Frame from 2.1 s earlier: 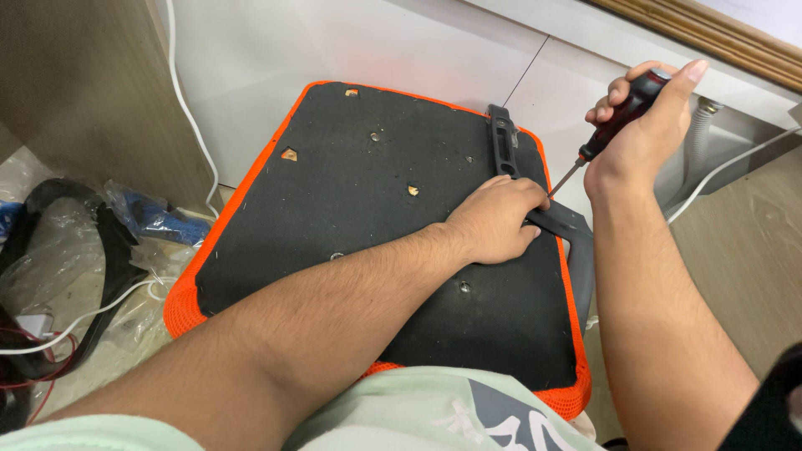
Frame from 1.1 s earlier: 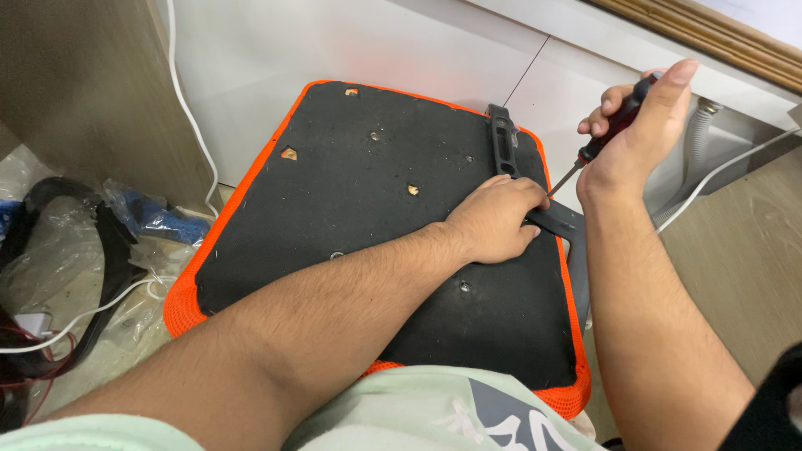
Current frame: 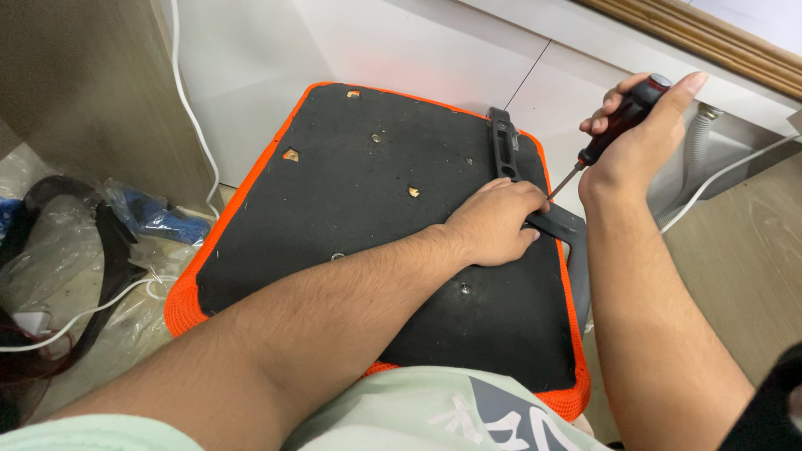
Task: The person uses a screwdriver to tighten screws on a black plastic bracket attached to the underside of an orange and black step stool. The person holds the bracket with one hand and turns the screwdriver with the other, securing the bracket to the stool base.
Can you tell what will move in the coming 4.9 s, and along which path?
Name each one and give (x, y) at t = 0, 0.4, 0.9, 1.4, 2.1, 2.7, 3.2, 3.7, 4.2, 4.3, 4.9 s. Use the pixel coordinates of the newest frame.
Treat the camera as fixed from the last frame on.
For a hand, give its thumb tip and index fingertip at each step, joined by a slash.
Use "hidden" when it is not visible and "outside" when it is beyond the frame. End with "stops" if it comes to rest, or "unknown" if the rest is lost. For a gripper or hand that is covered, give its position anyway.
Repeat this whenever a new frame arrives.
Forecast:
right hand: (705, 79)/(626, 93) (710, 76)/(628, 89) (675, 79)/(642, 92) (705, 90)/(646, 94) (685, 77)/(645, 85) (700, 77)/(651, 84) (684, 74)/(645, 87) (698, 75)/(627, 91) (694, 79)/(629, 85) (680, 73)/(639, 90) (692, 64)/(624, 85)

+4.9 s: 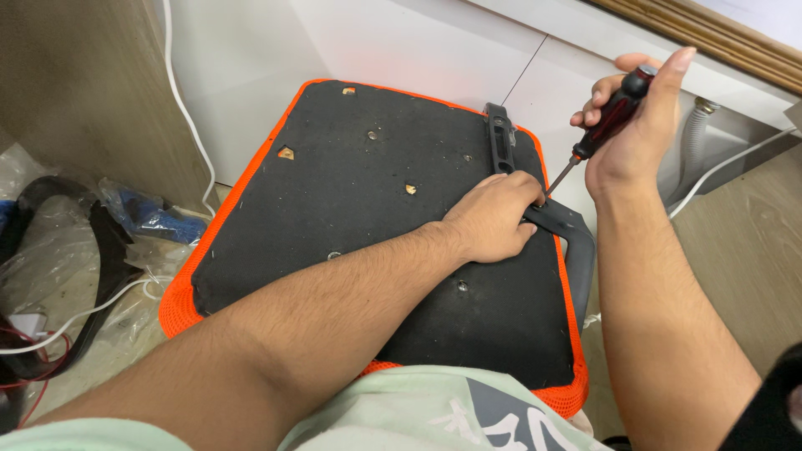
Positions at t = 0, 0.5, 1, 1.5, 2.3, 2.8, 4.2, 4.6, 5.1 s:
red and black screwdriver: (601, 130) (649, 142) (609, 173) (613, 174) (618, 174) (619, 172) (627, 126) (636, 142) (620, 133)
left hand: (531, 230)/(539, 204) (534, 226)/(537, 201) (543, 199)/(540, 200) (540, 199)/(543, 196) (562, 213)/(553, 196) (564, 212)/(550, 209) (553, 199)/(557, 186) (567, 192)/(559, 192) (563, 186)/(558, 185)
right hand: (691, 59)/(623, 81) (745, 85)/(696, 105) (674, 151)/(653, 159) (668, 156)/(653, 161) (673, 156)/(656, 161) (668, 153)/(655, 159) (616, 128)/(612, 116) (600, 152)/(594, 152) (577, 153)/(574, 163)

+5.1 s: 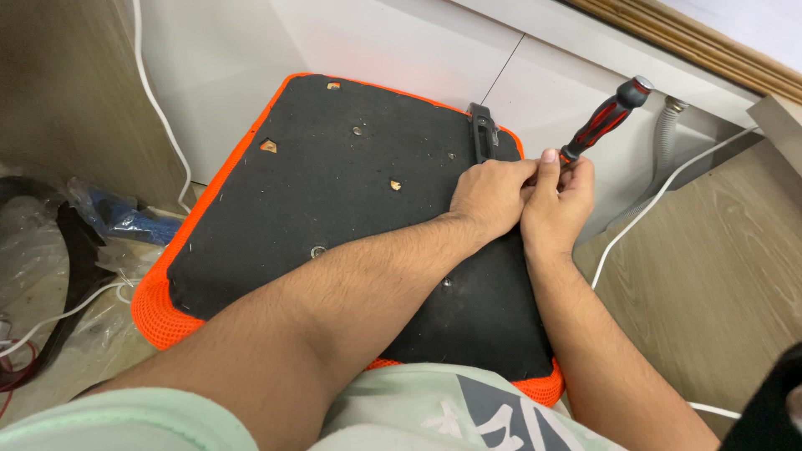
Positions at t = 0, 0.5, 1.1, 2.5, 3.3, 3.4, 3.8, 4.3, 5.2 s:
right hand: (552, 151)/(549, 160) (563, 144)/(563, 142) (573, 147)/(573, 142) (676, 58)/(612, 82) (658, 45)/(615, 79) (664, 44)/(618, 77) (650, 54)/(614, 85) (663, 54)/(631, 89) (625, 57)/(597, 76)

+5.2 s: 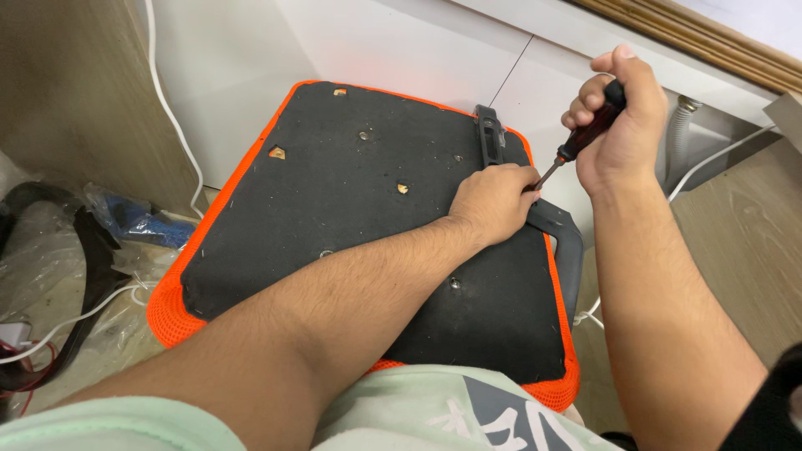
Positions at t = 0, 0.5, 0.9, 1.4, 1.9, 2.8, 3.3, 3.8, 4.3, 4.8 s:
red and black screwdriver: (585, 134) (593, 137) (596, 133) (594, 137) (585, 133) (604, 153) (606, 149) (609, 152) stops
left hand: (540, 192)/(534, 190) (540, 189)/(535, 187) (540, 190)/(534, 187) (543, 194)/(531, 190) (532, 192)/(534, 186) (530, 194)/(538, 184) (533, 197)/(536, 192) (524, 195)/(533, 189) (534, 198)/(550, 181) (539, 199)/(543, 189)
right hand: (631, 50)/(603, 70) (666, 56)/(612, 79) (698, 61)/(633, 78) (687, 64)/(634, 92) (623, 57)/(606, 88) (666, 90)/(623, 125) (658, 83)/(620, 124) (665, 83)/(626, 125) (673, 85)/(633, 127) (671, 86)/(631, 128)

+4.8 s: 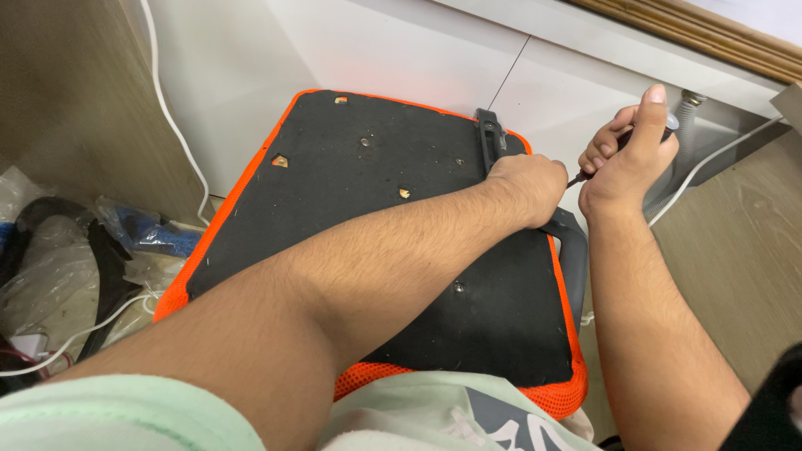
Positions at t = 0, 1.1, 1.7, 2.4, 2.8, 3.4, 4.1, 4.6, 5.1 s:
red and black screwdriver: (608, 157) (596, 164) (603, 169) (594, 134) (591, 142) (598, 149) (596, 148) (593, 134) (590, 130)
left hand: (537, 202)/(540, 192) (514, 233)/(528, 202) (513, 233)/(525, 211) (511, 236)/(529, 210) (512, 237)/(528, 210) (519, 243)/(531, 209) (516, 239)/(517, 194) stops
right hand: (663, 89)/(625, 131) (576, 136)/(562, 168) (571, 145)/(570, 175) (570, 119)/(563, 151) (562, 123)/(556, 157) (573, 127)/(616, 122) (662, 93)/(621, 112) (675, 84)/(611, 102) (672, 83)/(616, 98)

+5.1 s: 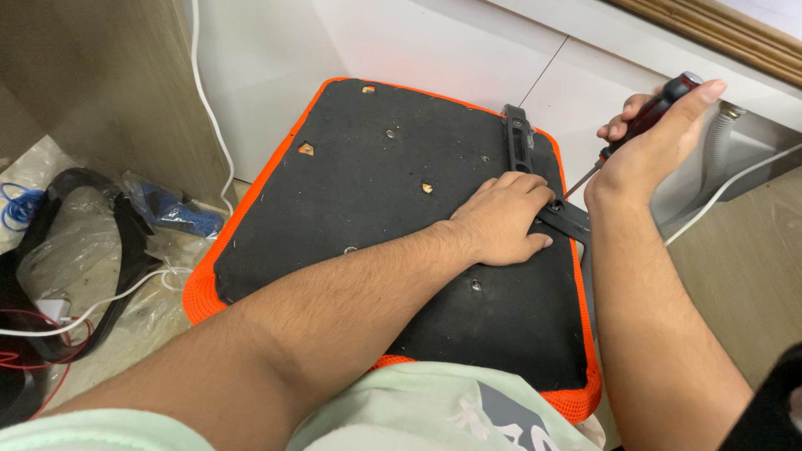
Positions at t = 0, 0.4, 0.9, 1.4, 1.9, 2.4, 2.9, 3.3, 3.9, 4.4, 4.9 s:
right hand: (727, 88)/(661, 100) (719, 92)/(642, 101) (694, 95)/(662, 106) (715, 91)/(663, 100) (726, 101)/(661, 102) (737, 100)/(657, 110) (721, 96)/(672, 105) (715, 95)/(676, 100) (740, 100)/(667, 101) (709, 93)/(671, 107) (606, 137)/(608, 133)

